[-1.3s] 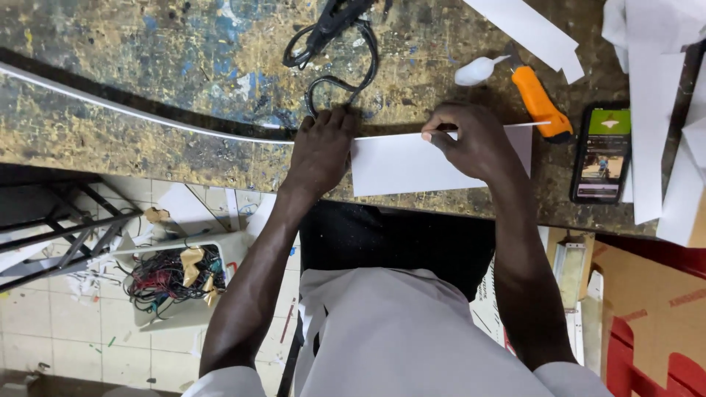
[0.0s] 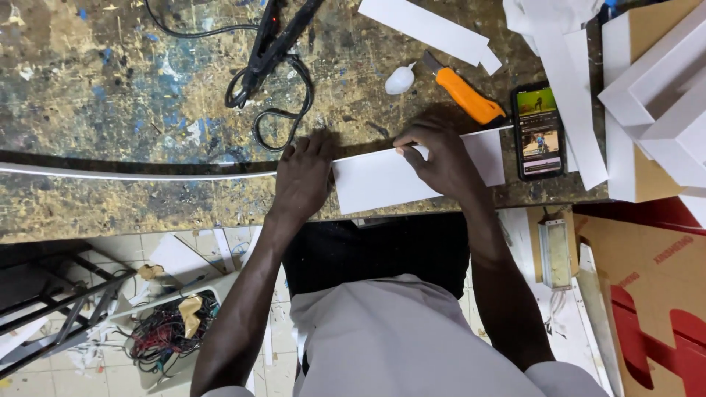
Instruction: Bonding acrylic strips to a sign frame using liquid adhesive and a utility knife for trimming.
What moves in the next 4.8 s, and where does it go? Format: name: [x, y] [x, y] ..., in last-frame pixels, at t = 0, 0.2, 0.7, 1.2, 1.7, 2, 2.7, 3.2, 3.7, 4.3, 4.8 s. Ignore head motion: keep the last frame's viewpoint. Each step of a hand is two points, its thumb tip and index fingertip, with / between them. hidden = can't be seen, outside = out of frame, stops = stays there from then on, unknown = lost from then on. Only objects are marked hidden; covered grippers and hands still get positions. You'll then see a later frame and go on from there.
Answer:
black corded hair straightener: [270, 46] [270, 46] [270, 46] [270, 46] [253, 24] [334, 53] [388, 122] [380, 119] [394, 118] [410, 122] [414, 121]
right hand: [399, 147]/[392, 143] [396, 152]/[386, 149] [448, 122]/[450, 115] [363, 132]/[357, 124] [269, 62]/[224, 44] [318, 69]/[318, 16] [380, 154]/[376, 120] [377, 140]/[360, 69] [391, 135]/[371, 76] [407, 139]/[393, 78] [412, 134]/[398, 84]

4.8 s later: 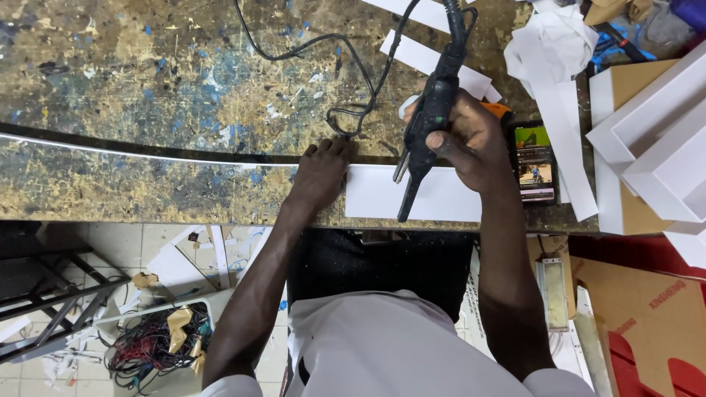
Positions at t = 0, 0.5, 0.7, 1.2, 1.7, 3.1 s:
black corded hair straightener: [428, 127] [401, 133] [404, 139] [389, 144] [381, 157] [361, 151]
left hand: [341, 168]/[350, 154] [343, 170]/[350, 155] [344, 168]/[349, 153] [344, 174]/[353, 150] [334, 170]/[349, 158] [324, 173]/[347, 156]
right hand: [427, 135]/[418, 95] [395, 158]/[392, 115] [391, 169]/[394, 112] [369, 168]/[378, 130] [344, 183]/[366, 145] [334, 171]/[346, 134]

